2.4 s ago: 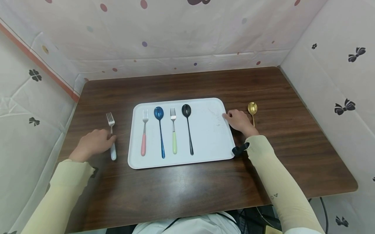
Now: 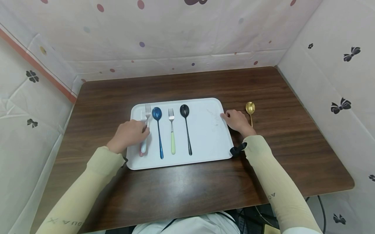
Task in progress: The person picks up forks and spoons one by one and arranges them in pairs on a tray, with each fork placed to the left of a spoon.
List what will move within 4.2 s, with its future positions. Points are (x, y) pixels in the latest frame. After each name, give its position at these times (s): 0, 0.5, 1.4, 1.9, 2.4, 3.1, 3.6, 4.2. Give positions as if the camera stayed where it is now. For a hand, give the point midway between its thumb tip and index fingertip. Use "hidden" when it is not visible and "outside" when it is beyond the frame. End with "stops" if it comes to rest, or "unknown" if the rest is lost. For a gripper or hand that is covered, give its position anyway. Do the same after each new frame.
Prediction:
fork with light blue handle: (146, 128) (151, 129) (159, 129) (163, 129) (167, 129) (171, 129) (174, 129) (179, 128)
left hand: (145, 133) (150, 135) (159, 134) (162, 134) (165, 134) (169, 134) (172, 133) (177, 132)

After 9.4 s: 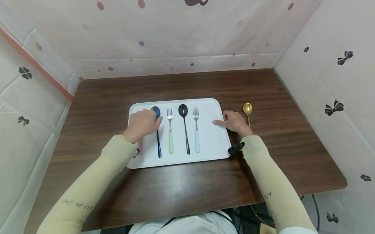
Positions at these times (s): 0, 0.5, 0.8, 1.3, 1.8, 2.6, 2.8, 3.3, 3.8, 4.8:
left hand: (156, 124) (143, 126) (137, 127) (127, 128) stops
right hand: (221, 122) (221, 122) (222, 122) (222, 122) (222, 122) (222, 122) (222, 121) (222, 121) (224, 119) (241, 119)

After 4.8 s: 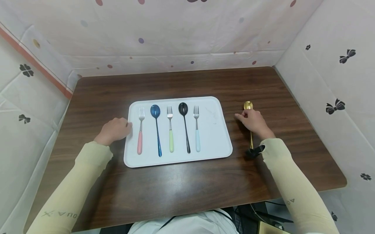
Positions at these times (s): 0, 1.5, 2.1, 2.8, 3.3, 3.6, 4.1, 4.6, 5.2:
gold spoon: (250, 124) (249, 124) (248, 124) (241, 124) (234, 124) (229, 123) (221, 124) (216, 125) (213, 126)
right hand: (241, 118) (251, 120) (250, 121) (243, 121) (235, 120) (230, 120) (222, 120) (216, 121) (213, 122)

